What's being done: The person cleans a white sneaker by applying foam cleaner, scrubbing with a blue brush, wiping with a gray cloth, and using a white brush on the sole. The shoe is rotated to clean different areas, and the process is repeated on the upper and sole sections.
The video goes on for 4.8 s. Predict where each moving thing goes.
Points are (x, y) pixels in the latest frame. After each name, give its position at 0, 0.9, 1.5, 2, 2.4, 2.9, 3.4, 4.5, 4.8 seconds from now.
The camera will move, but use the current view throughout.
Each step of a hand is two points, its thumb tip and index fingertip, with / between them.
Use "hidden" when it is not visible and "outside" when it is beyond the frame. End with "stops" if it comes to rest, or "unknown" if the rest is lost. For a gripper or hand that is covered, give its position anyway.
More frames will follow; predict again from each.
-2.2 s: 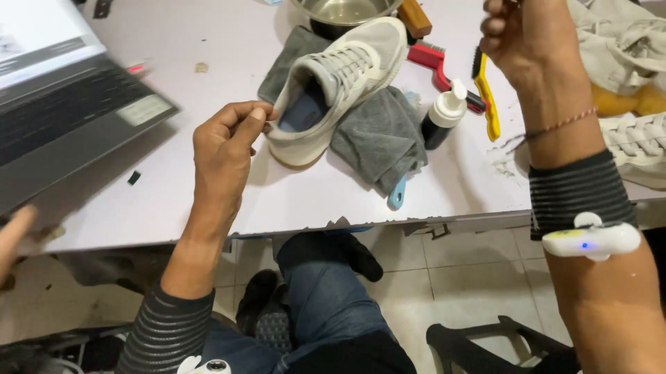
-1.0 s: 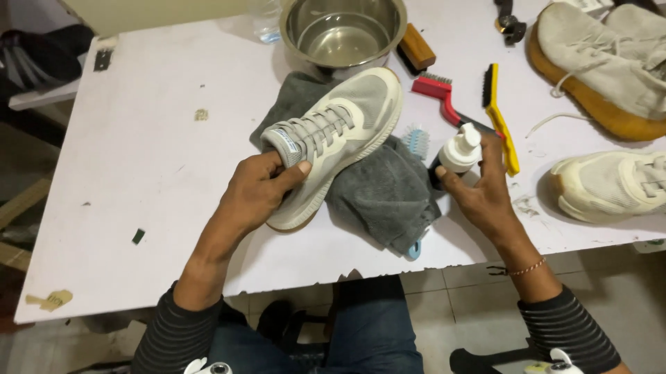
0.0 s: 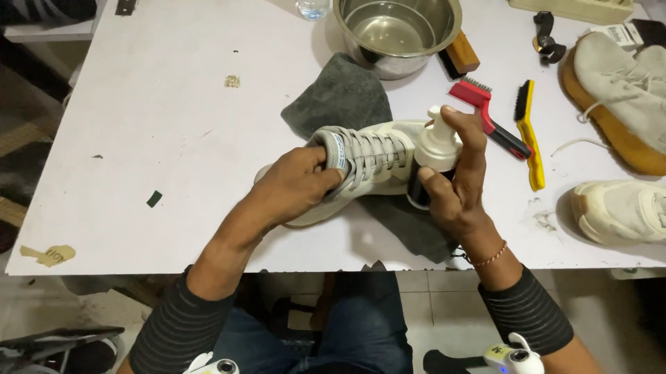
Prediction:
white and gray sneaker: (359, 166) (359, 153) (359, 141) (344, 160) (344, 160) (353, 153) (349, 153) stops
black foam cleaner bottle with white pump: (434, 161) (389, 158) (406, 155) (438, 156) (435, 164) (401, 161) (395, 153) (383, 152) (389, 151)
left hand: (345, 174)/(338, 186) (338, 144)/(335, 167) (348, 147)/(319, 163) (428, 218)/(412, 132) (424, 230)/(405, 171) (336, 166)/(322, 152) (324, 160)/(324, 164) (322, 167)/(323, 171) (322, 164)/(323, 170)
right hand: (422, 173)/(446, 108) (371, 172)/(375, 130) (388, 161)/(407, 116) (417, 153)/(465, 86) (409, 164)/(454, 98) (385, 171)/(390, 122) (380, 167)/(378, 119) (368, 169)/(365, 132) (375, 169)/(377, 135)

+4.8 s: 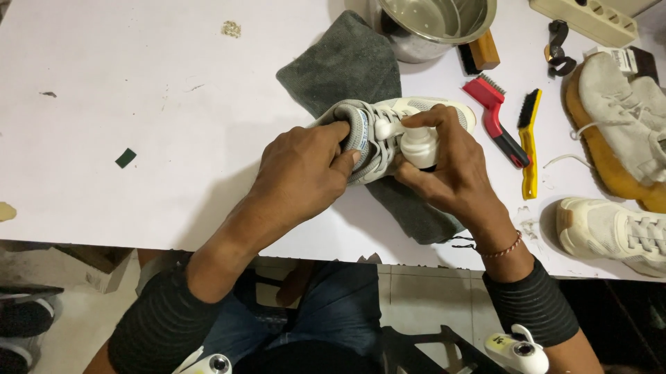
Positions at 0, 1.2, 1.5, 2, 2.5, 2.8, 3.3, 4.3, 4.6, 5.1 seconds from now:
white and gray sneaker: (373, 140) (392, 141) (396, 145) (406, 107) (324, 105) (334, 116) (349, 120) (287, 104) (289, 104) (300, 108)
black foam cleaner bottle with white pump: (419, 146) (469, 145) (517, 139) (513, 153) (508, 157) stops
light blue scrub brush: hidden hidden hidden (465, 131) (465, 131) (465, 131) (462, 134) (384, 153) (361, 147) (366, 152)
gray cloth: (416, 213) (416, 213) (416, 213) (416, 213) (416, 213) (416, 213) (426, 175) (399, 179) (411, 155) (411, 155)
left hand: (346, 150)/(343, 156) (398, 139)/(361, 176) (394, 81)/(397, 108) (343, 44)/(387, 69) (203, 78)/(303, 70) (235, 87)/(314, 78) (262, 98)/(330, 91) (246, 108)/(299, 114) (261, 102)/(308, 106) (285, 119)/(306, 109)
right hand: (401, 163)/(412, 127) (444, 153)/(484, 98) (500, 130)/(557, 95) (495, 142)/(533, 130) (528, 167)/(560, 150) (492, 197)/(486, 211) (438, 202)/(451, 205) (403, 198)/(401, 185) (376, 189)/(375, 141) (382, 200)/(382, 157)

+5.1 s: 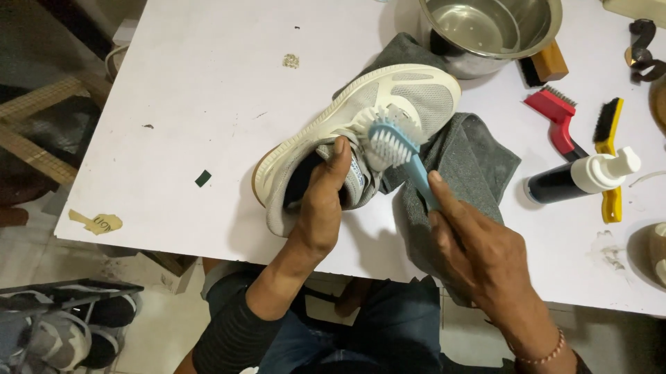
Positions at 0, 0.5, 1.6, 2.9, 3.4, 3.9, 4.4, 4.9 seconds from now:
white and gray sneaker: (354, 135) (374, 146) (371, 144) (375, 142) (379, 141) (381, 142) (377, 145) (376, 137)
light blue scrub brush: (419, 177) (430, 145) (430, 173) (450, 169) (446, 162) (430, 182) (452, 151) (448, 154)
left hand: (341, 147)/(359, 134) (362, 144)/(363, 141) (350, 130)/(367, 132) (356, 123)/(361, 152) (368, 120)/(385, 137) (374, 118)/(386, 141) (360, 133)/(376, 150) (356, 111)/(377, 127)
right hand: (436, 224)/(436, 181) (440, 196)/(443, 151) (441, 214)/(446, 178) (459, 196)/(453, 188) (442, 166)/(428, 170) (426, 196)/(424, 171) (453, 161)/(438, 152) (440, 151)/(434, 158)

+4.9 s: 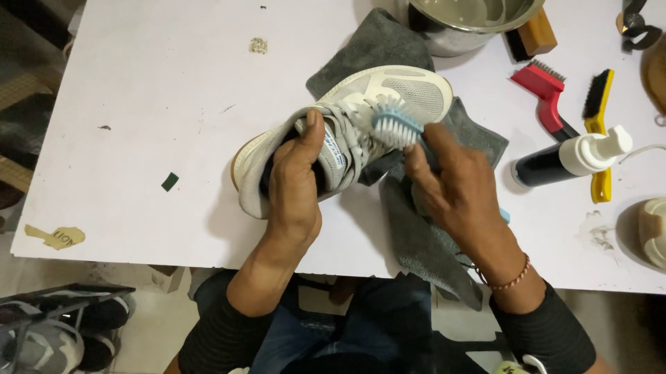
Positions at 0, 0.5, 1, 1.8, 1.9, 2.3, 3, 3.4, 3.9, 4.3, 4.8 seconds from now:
white and gray sneaker: (346, 132) (344, 137) (367, 222) (370, 243) (373, 243) (374, 232) (379, 229) (375, 229) (377, 225) stops
light blue scrub brush: (427, 145) (442, 165) (473, 156) (434, 191) (421, 190) (446, 175) (452, 170) (462, 168) (449, 164) (461, 149) (439, 179)
left hand: (319, 104)/(346, 119) (310, 106)/(334, 114) (367, 146)/(380, 182) (385, 153)/(363, 163) (384, 152)/(363, 162) (381, 146)/(363, 160) (388, 145)/(366, 159) (388, 148)/(367, 164) (389, 146)/(379, 165) (389, 147)/(384, 170) (393, 148)/(381, 164)
right hand: (417, 142)/(412, 150) (422, 159)/(428, 165) (462, 159)/(488, 183) (438, 184)/(438, 201) (430, 180)/(438, 200) (454, 170)/(455, 190) (458, 170)/(457, 181) (472, 164)/(467, 184) (461, 164)/(455, 174) (470, 149)/(465, 165) (453, 170)/(451, 180)

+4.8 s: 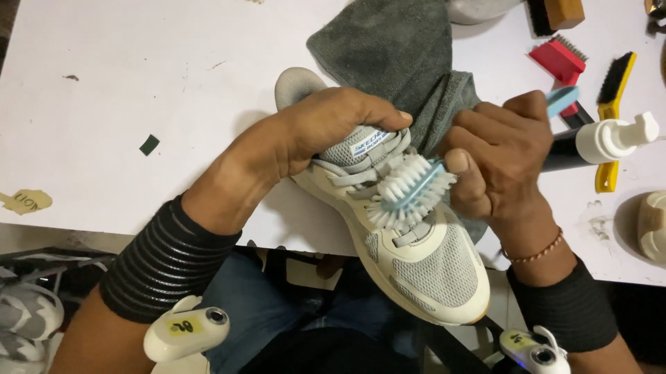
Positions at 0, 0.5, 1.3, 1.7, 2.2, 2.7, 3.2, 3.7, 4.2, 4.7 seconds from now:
light blue scrub brush: (456, 161) (485, 128) (465, 143) (485, 128) (468, 139) (488, 140) (497, 108) (463, 135) (474, 136) (488, 105)
left hand: (408, 123)/(394, 140) (408, 124)/(403, 148) (413, 123)/(404, 146) (412, 122)/(406, 148) (416, 124)/(405, 150) (413, 122)/(400, 145) (406, 127)/(408, 149) (404, 132)/(405, 158) (406, 129)/(404, 149) (399, 126)/(402, 149)
right hand: (476, 151)/(467, 162) (498, 125)/(483, 142) (477, 142)/(475, 150) (491, 128)/(487, 144) (483, 145)/(478, 151) (499, 143)/(489, 150) (510, 109)/(497, 128) (483, 131)/(474, 141) (492, 137)/(478, 145) (492, 111)/(487, 122)

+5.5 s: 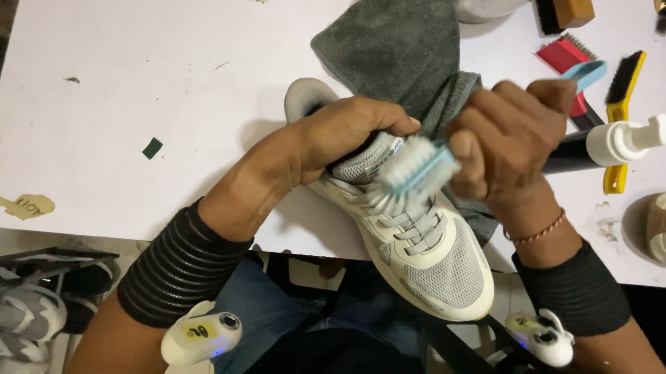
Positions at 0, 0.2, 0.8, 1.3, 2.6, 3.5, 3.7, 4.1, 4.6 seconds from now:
white and gray sneaker: (393, 213) (396, 209) (396, 208) (387, 221) (382, 214) (385, 218) (384, 213) (266, 195) (219, 92)
light blue scrub brush: (468, 141) (510, 114) (497, 119) (516, 139) (483, 141) (456, 161) (500, 103) (481, 102) (396, 137)
left hand: (415, 127)/(414, 154) (417, 132)/(423, 163) (415, 130)/(422, 165) (397, 189)/(381, 214) (389, 154)/(337, 175) (393, 147)/(391, 175) (372, 150)/(382, 169) (190, 116)/(224, 129) (52, 117)/(92, 75)
right hand: (488, 135)/(478, 144) (520, 119)/(507, 124) (511, 128)/(509, 125) (533, 131)/(522, 148) (489, 140)/(483, 155) (450, 150)/(463, 173) (506, 88)/(500, 126) (471, 80)/(474, 115) (335, 121)/(348, 129)

